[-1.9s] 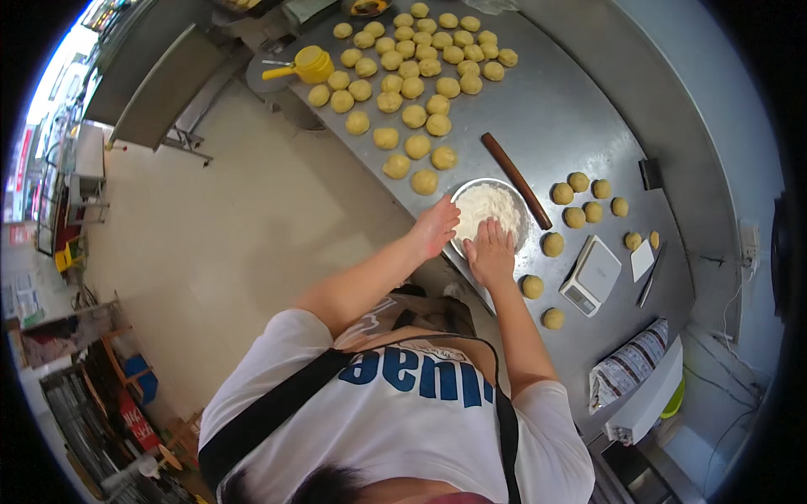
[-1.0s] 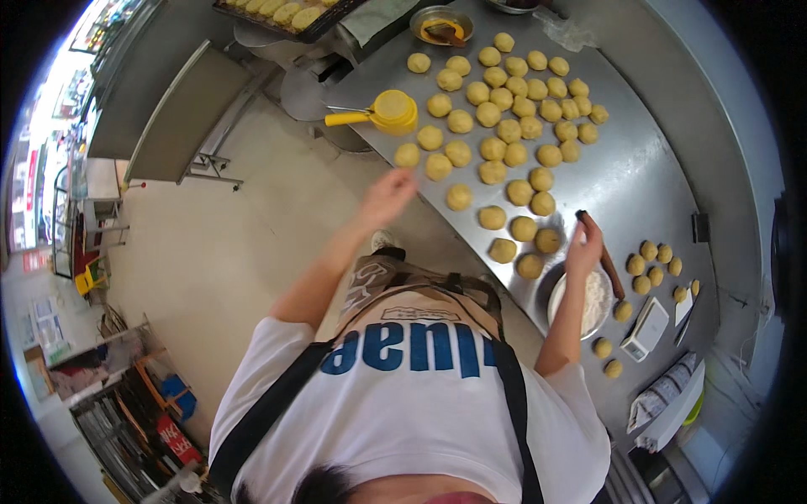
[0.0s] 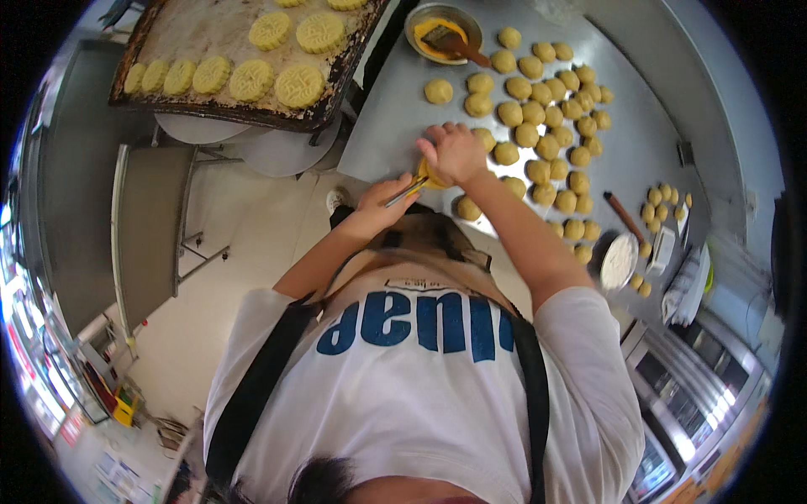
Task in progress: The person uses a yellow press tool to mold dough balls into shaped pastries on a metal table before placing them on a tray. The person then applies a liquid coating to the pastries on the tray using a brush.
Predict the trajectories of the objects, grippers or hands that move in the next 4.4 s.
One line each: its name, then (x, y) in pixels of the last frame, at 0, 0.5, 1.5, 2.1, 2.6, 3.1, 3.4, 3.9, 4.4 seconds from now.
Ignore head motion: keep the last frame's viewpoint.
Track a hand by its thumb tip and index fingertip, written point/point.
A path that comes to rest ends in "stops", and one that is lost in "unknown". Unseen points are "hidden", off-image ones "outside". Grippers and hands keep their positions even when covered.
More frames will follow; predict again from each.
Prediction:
yellow pastry press: (431, 173) (410, 171) (489, 62) outside (429, 118) (378, 151) (399, 151) (376, 158) (384, 155)
yellow dough piece: (438, 91) (438, 91) (438, 91) (438, 91) (444, 92) (450, 93) (447, 139) hidden hidden
left hand: (412, 195)/(405, 187) (402, 192)/(397, 179) (419, 220)/(434, 178) (339, 182)/(348, 163) (396, 210)/(395, 216) (346, 201)/(333, 198) (361, 198)/(349, 190) (369, 192)/(359, 183) (370, 189)/(361, 181)
right hand: (420, 143)/(435, 137) (404, 140)/(422, 138) (424, 120)/(424, 95) outside (382, 193)/(372, 159) (443, 93)/(456, 85) (459, 116)/(443, 116) (376, 144)/(379, 130) (378, 113)/(390, 87)

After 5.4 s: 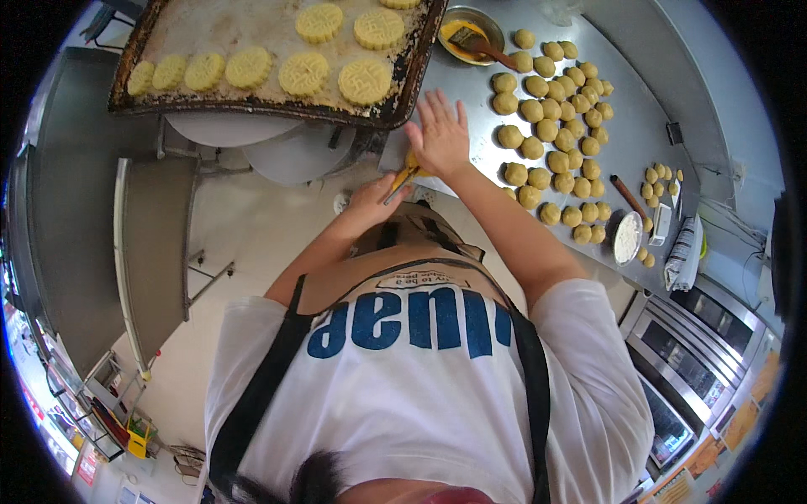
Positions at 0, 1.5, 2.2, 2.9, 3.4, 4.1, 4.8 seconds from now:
yellow pastry press: (417, 160) (270, 0) (433, 147) (423, 155) (427, 150) (422, 163) (428, 164)
left hand: (411, 192)/(399, 183) (376, 187)/(380, 176) (415, 194)/(406, 187) (422, 190)/(412, 181) (428, 187)/(416, 175) (426, 196)/(425, 181) (411, 198)/(402, 187)
right hand: (406, 125)/(418, 97) (291, 41)/(301, 48) (512, 147)/(531, 134) (425, 142)/(419, 131) (416, 126)/(413, 116) (398, 133)/(413, 123) (413, 141)/(427, 143)

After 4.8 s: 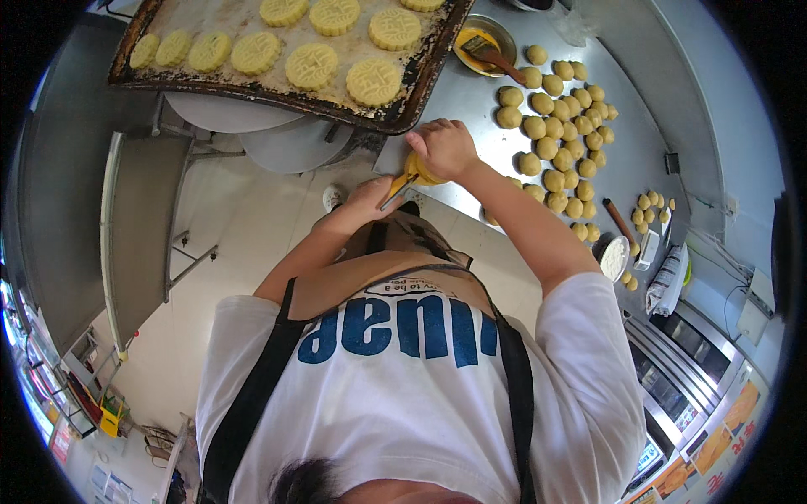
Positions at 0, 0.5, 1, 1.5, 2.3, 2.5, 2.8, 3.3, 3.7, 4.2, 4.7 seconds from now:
yellow pastry press: (422, 168) (416, 176) (480, 158) outside (505, 130) (449, 151) (432, 157) (432, 158) (425, 160) (429, 160) (416, 172)
yellow dough piece: hidden hidden (479, 140) (426, 70) outside stops
yellow dough piece: (508, 117) (508, 117) (508, 117) (508, 117) (508, 117) (508, 117) (506, 121) (465, 149) (435, 158) hidden hidden
left hand: (402, 200)/(393, 187) (398, 207)/(387, 189) (452, 211)/(443, 203) (415, 198)/(412, 191) (470, 202)/(465, 205) (423, 198)/(410, 195) (408, 202)/(394, 197) (406, 201)/(394, 197) (407, 203)/(398, 198) (412, 194)/(401, 185) (410, 193)/(403, 182)
right hand: (411, 143)/(424, 146) (402, 140)/(417, 126) (457, 187)/(443, 186) outside (468, 193)/(446, 176) (504, 126)/(512, 122) (496, 119)/(517, 114) (455, 142)/(460, 132) (434, 136)/(433, 131) (420, 121)/(428, 100) (403, 137)/(422, 114)

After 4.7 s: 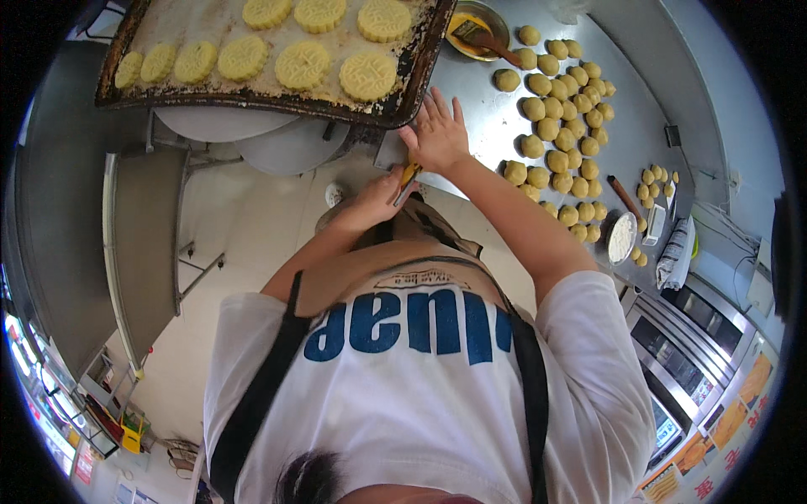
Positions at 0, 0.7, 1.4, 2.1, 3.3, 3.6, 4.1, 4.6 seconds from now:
yellow pastry press: (416, 163) (427, 151) (446, 143) outside (432, 143) (436, 145) (425, 149) (434, 147)
yellow dough piece: hidden hidden (450, 131) hidden outside stops
yellow dough piece: (501, 197) (501, 197) (501, 197) (501, 197) (497, 196) (476, 163) (435, 146) hidden
left hand: (412, 185)/(404, 173) (396, 196)/(389, 182) (429, 197)/(424, 179) (350, 198)/(351, 184) (408, 185)/(394, 182) (410, 189)/(397, 182) (411, 190)/(399, 178) (413, 190)/(402, 177)
right hand: (399, 128)/(416, 104) (416, 109)/(431, 87) (454, 177)/(442, 184) outside (483, 203)/(512, 184) (461, 166)/(480, 144) (435, 129)/(429, 123) (423, 110)/(430, 80)

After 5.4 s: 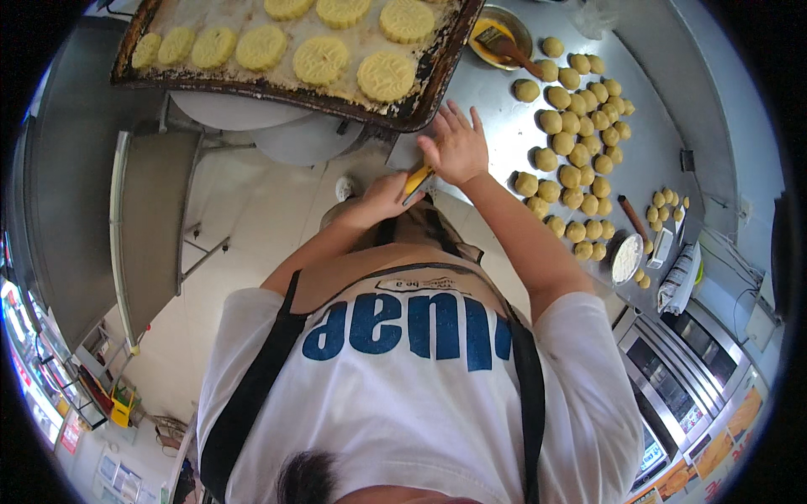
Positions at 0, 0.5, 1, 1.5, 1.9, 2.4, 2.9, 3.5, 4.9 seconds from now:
yellow pastry press: (429, 168) (443, 157) (559, 135) outside outside (458, 150) (446, 152) (437, 159) (451, 167)
left hand: (423, 197)/(409, 182) (412, 198)/(401, 181) (494, 217)/(505, 185) (341, 191)/(342, 174) (398, 215)/(424, 173) (431, 189)/(415, 181) (418, 192)/(403, 184) (421, 195)/(412, 184) (443, 187)/(437, 137)
right hand: (423, 135)/(436, 107) (446, 110)/(454, 100) (491, 172)/(483, 142) (254, 12)/(266, 18) (377, 82)/(338, 68) (528, 205)/(553, 196) (546, 197)/(531, 190) (443, 163)/(447, 147) (443, 114)/(453, 112)

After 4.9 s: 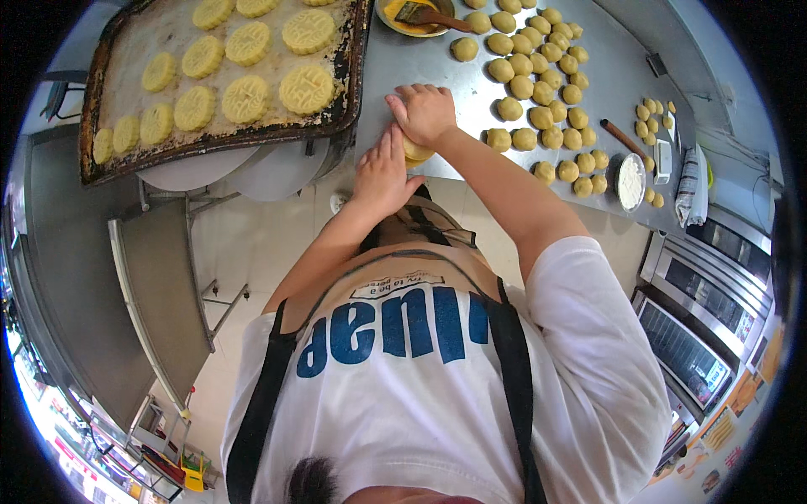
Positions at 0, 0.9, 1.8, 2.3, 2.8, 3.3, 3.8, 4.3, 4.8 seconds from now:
yellow pastry press: (415, 149) (404, 148) (472, 35) (155, 12) (479, 86) (408, 134) (401, 143) (407, 144) (411, 142)
yellow dough piece: (498, 140) (498, 140) hidden hidden hidden (485, 146) (408, 137) hidden hidden
left hand: (415, 171)/(390, 126) (391, 195)/(382, 182) (448, 199)/(442, 173) (320, 210)/(318, 194) (425, 190)/(429, 186) (390, 185)/(377, 181) (396, 189)/(382, 181) (401, 189)/(387, 179) (405, 180)/(393, 168)
right hand: (387, 102)/(399, 96) (386, 110)/(393, 84) (422, 107)/(405, 87) (173, 37)/(180, 40) (411, 165)/(378, 138) (478, 150)/(497, 132) (407, 138)/(413, 125) (394, 114)/(396, 115) (390, 111)/(384, 80)

